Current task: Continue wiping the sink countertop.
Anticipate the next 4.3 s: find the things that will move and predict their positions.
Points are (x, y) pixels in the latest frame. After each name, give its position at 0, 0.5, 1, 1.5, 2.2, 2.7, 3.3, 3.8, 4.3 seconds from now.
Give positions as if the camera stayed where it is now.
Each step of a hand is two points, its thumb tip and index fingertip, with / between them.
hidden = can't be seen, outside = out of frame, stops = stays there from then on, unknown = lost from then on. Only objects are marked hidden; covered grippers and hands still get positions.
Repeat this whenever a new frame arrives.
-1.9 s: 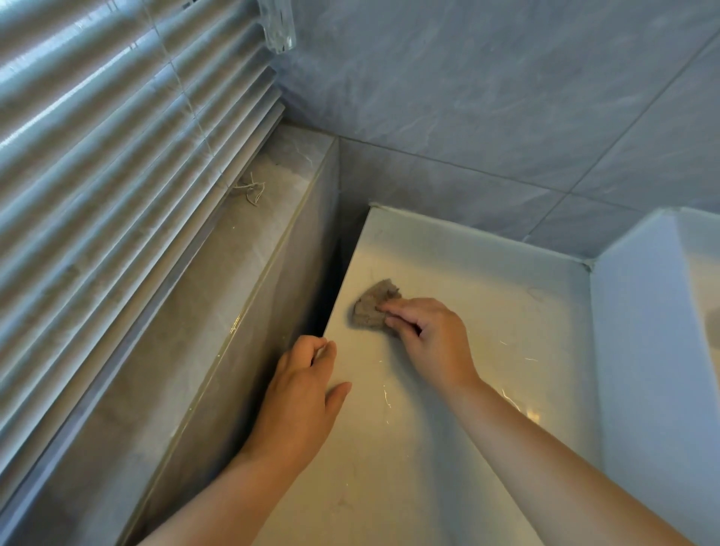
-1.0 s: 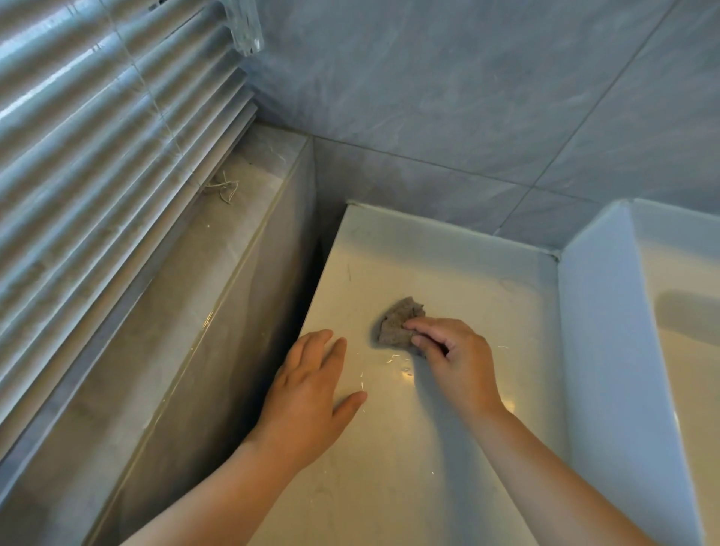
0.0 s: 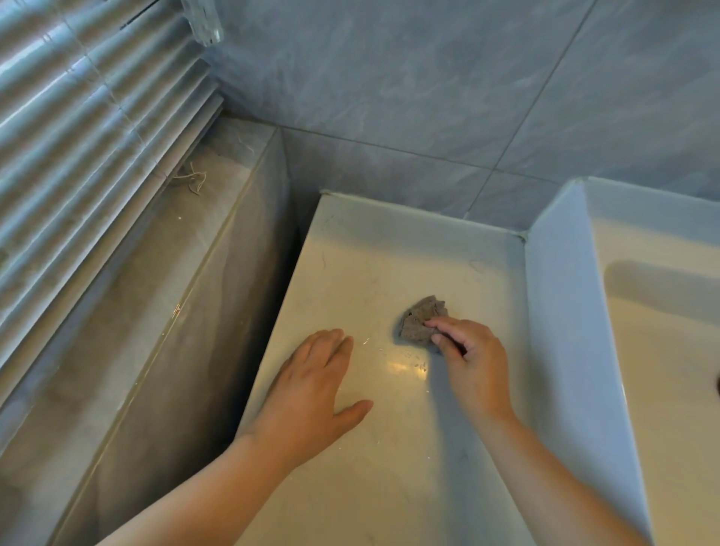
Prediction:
gray cleaning rag: (423, 321) (491, 288) (496, 317) (505, 333) (437, 388) (478, 348) (435, 309) (371, 356) (367, 317)
left hand: (372, 400)/(345, 341) (374, 416)/(344, 343) (372, 417)/(349, 330) (375, 413)/(349, 330) (369, 408)/(348, 329) (328, 431)/(310, 371) (319, 448)/(300, 381) (318, 434)/(295, 393) (280, 467)/(257, 411)
right hand: (436, 336)/(425, 322) (498, 310)/(498, 293) (498, 342)/(506, 323) (510, 363)/(520, 337) (452, 422)/(450, 391) (482, 382)/(486, 357) (448, 335)/(447, 312) (389, 380)/(382, 360) (384, 338)/(379, 318)

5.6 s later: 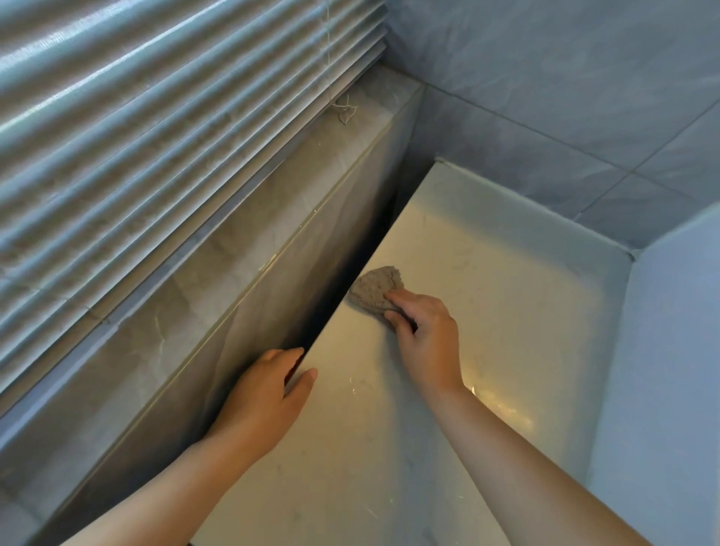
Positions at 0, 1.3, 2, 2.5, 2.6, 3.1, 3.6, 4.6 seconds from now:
gray cleaning rag: (376, 290) (408, 282) (426, 323) (429, 351) (421, 368) (507, 353) (442, 441) (454, 435)
left hand: (312, 364)/(305, 340) (309, 405)/(304, 352) (341, 430)/(335, 369) (353, 439)/(339, 372) (356, 433)/(340, 371) (355, 439)/(340, 375) (356, 442)/(340, 379) (355, 452)/(341, 377)
right hand: (390, 312)/(385, 295) (426, 298)/(423, 281) (448, 339)/(446, 319) (447, 377)/(442, 355) (441, 396)/(434, 375) (524, 376)/(525, 356) (461, 474)/(457, 451) (463, 476)/(468, 446)

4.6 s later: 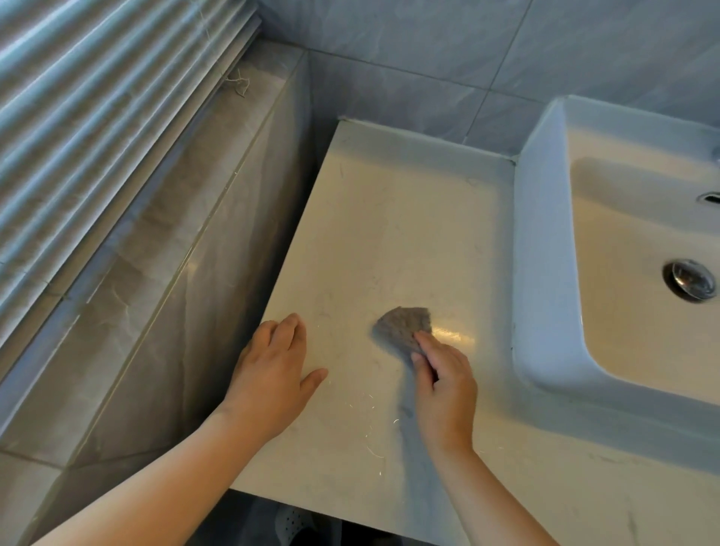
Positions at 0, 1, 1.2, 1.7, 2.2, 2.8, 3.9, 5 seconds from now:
gray cleaning rag: (404, 329) (474, 347) (497, 367) (455, 379) (480, 394) (524, 427) (427, 472) (400, 422)
left hand: (328, 363)/(301, 313) (343, 402)/(331, 365) (347, 422)/(333, 379) (347, 440)/(336, 377) (353, 432)/(346, 364) (352, 444)/(345, 366) (352, 433)/(346, 365) (334, 433)/(322, 377)
right hand: (418, 355)/(417, 333) (487, 376)/(494, 354) (511, 398)/(516, 376) (469, 408)/(478, 383) (487, 428)/(497, 404) (527, 461)/(542, 438) (431, 513)/(439, 479) (420, 450)/(419, 420)

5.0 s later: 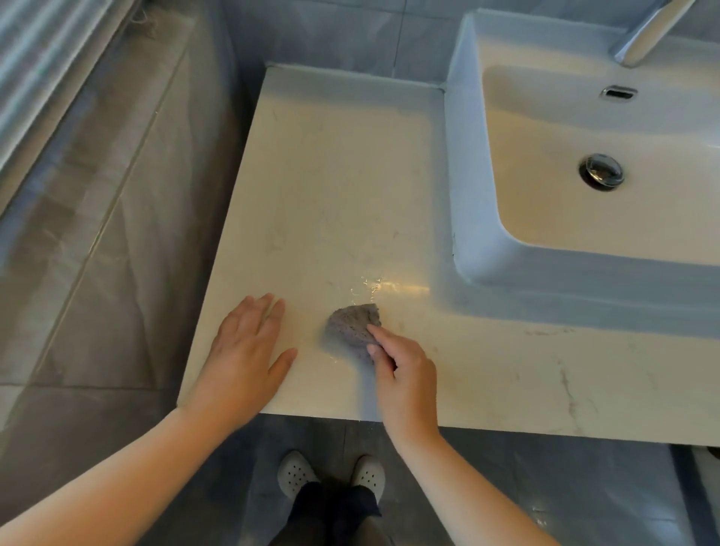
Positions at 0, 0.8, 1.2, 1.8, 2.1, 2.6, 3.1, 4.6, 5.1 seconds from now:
gray cleaning rag: (354, 325) (305, 313) (346, 223) (291, 218) (262, 219) (214, 214) (195, 289) (275, 263) (264, 390)
left hand: (294, 342)/(279, 300) (250, 351)/(234, 310) (247, 351)/(235, 309) (226, 352)/(212, 314) (212, 360)/(195, 319) (197, 363)/(187, 334) (188, 388)/(187, 364) (213, 411)/(199, 365) (230, 421)/(210, 366)
right hand: (375, 345)/(372, 321) (325, 332)/(317, 308) (363, 238)/(357, 219) (313, 234)/(305, 214) (282, 236)/(272, 218) (238, 222)/(226, 206) (220, 297)/(207, 286) (298, 273)/(287, 260) (290, 391)/(268, 381)

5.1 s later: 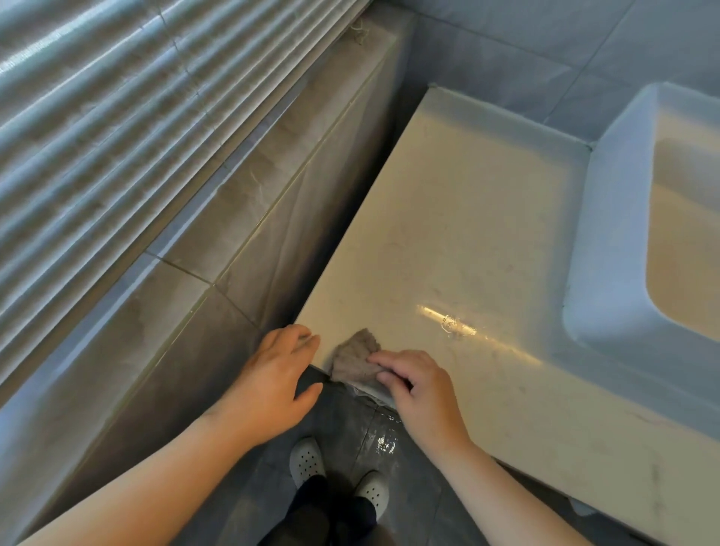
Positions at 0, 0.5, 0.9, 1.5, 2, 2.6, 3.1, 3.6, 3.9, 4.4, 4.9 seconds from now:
gray cleaning rag: (360, 364) (474, 270) (419, 315) (522, 301) (418, 333) (527, 338) (524, 319) (418, 373) (395, 352) (288, 401) (474, 345)
left hand: (327, 378)/(322, 326) (334, 382)/(324, 325) (340, 384)/(324, 329) (335, 388)/(325, 331) (328, 391)/(324, 331) (332, 389)/(326, 329) (332, 387)/(327, 327) (307, 390)/(311, 339) (281, 398)/(283, 349) (246, 416)/(245, 361) (312, 390)/(314, 340)
right hand: (381, 374)/(366, 357) (490, 284)/(487, 267) (438, 338)/(434, 318) (529, 321)/(535, 303) (427, 359)/(430, 335) (550, 348)/(576, 336) (521, 350)/(533, 328) (435, 396)/(440, 367) (385, 388)/(403, 359) (312, 409)/(302, 381) (489, 361)/(495, 333)

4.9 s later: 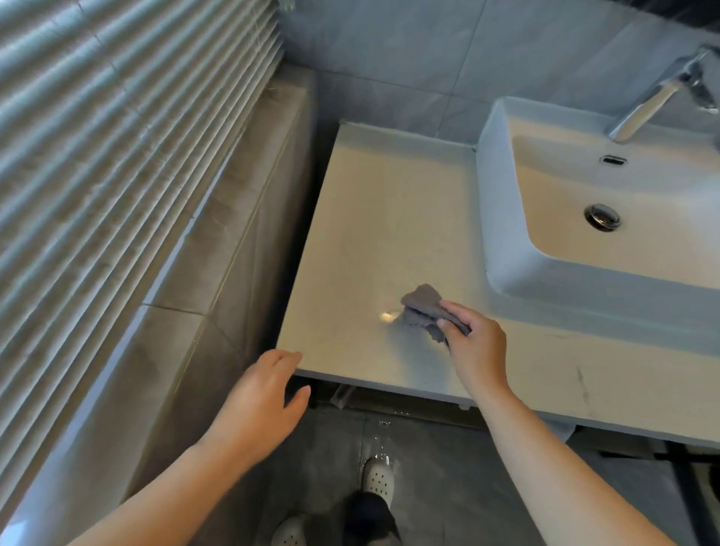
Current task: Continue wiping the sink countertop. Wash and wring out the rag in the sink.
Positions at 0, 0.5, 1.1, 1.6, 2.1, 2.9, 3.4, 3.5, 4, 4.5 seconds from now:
gray cleaning rag: (428, 312) (340, 349) (471, 351) (688, 296) outside (703, 168) (710, 172) (709, 169) (700, 159) (657, 156)
left hand: (311, 381)/(302, 342) (314, 356)/(303, 320) (472, 351)/(457, 321) (711, 240)/(642, 271) outside (711, 132)/(677, 144) (718, 142)/(708, 151) (718, 136)/(703, 146) (673, 105)/(676, 120) (653, 97)/(663, 107)
right hand: (441, 320)/(440, 299) (357, 355)/(346, 334) (498, 359)/(494, 334) outside outside outside outside/(712, 152) outside/(717, 150) outside outside

